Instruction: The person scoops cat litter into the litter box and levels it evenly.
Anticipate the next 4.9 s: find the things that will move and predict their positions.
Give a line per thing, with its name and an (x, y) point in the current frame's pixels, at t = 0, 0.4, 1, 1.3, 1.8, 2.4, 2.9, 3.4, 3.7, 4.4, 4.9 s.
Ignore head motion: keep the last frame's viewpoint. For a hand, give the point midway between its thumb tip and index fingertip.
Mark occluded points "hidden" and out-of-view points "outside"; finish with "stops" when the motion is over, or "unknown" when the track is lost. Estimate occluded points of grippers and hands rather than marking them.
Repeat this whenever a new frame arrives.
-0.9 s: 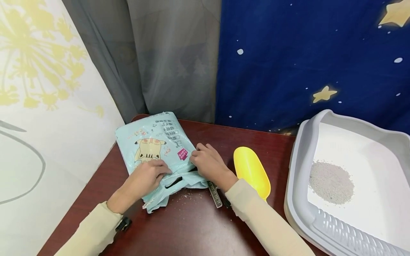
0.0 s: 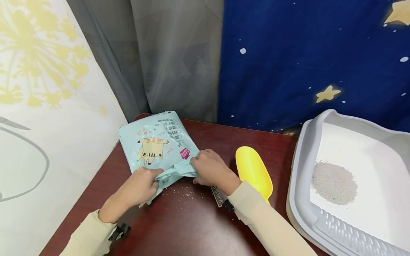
left hand: (155, 183) (157, 178) (150, 168) (164, 185) (172, 179) (169, 178) stops
right hand: (190, 175) (191, 164) (192, 161) (191, 159) (191, 159) (190, 164) (189, 162) (192, 163) (192, 162) (199, 160) (211, 181)

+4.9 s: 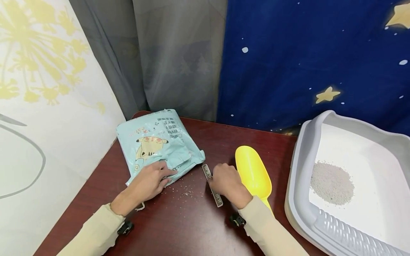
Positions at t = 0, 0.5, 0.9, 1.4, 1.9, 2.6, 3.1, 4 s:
long gray sealing clip: (213, 186) (213, 186) (213, 187) (206, 175) (187, 176) (180, 174) stops
right hand: (211, 181) (212, 177) (215, 184) (207, 177) (191, 173) (187, 171) stops

